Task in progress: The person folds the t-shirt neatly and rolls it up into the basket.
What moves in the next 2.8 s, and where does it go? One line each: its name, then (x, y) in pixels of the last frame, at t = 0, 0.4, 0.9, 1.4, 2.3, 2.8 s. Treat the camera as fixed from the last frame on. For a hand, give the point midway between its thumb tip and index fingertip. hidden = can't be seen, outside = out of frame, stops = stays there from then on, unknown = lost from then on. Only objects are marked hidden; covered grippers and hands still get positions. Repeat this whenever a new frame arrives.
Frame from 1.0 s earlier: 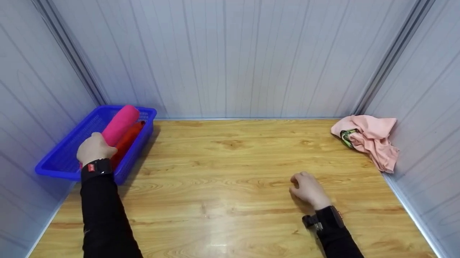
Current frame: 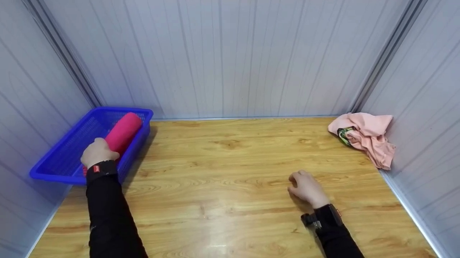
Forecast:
left hand: (106, 150) (112, 152) (114, 155) (113, 153) (132, 135) (157, 135)

